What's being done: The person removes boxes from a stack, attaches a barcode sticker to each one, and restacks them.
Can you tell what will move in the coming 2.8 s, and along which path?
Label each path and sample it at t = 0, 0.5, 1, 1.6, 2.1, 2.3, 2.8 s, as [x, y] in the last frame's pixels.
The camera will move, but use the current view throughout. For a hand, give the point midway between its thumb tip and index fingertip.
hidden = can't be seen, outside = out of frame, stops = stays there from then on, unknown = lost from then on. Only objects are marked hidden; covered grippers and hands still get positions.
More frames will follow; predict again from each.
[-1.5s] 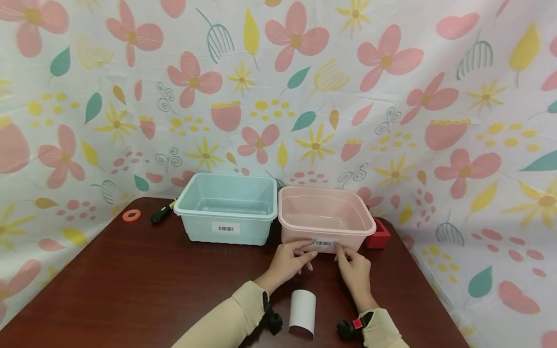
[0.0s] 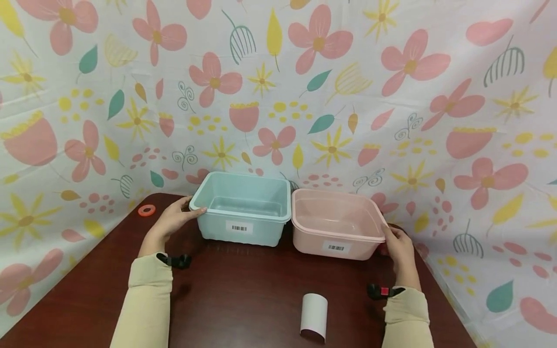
pink plastic box: [338, 223] [337, 223] [337, 223] [340, 224] [347, 215] [351, 207] [359, 180]
right hand: [395, 226] [390, 225] [391, 225] [395, 224] [403, 220] [410, 213] [420, 199]

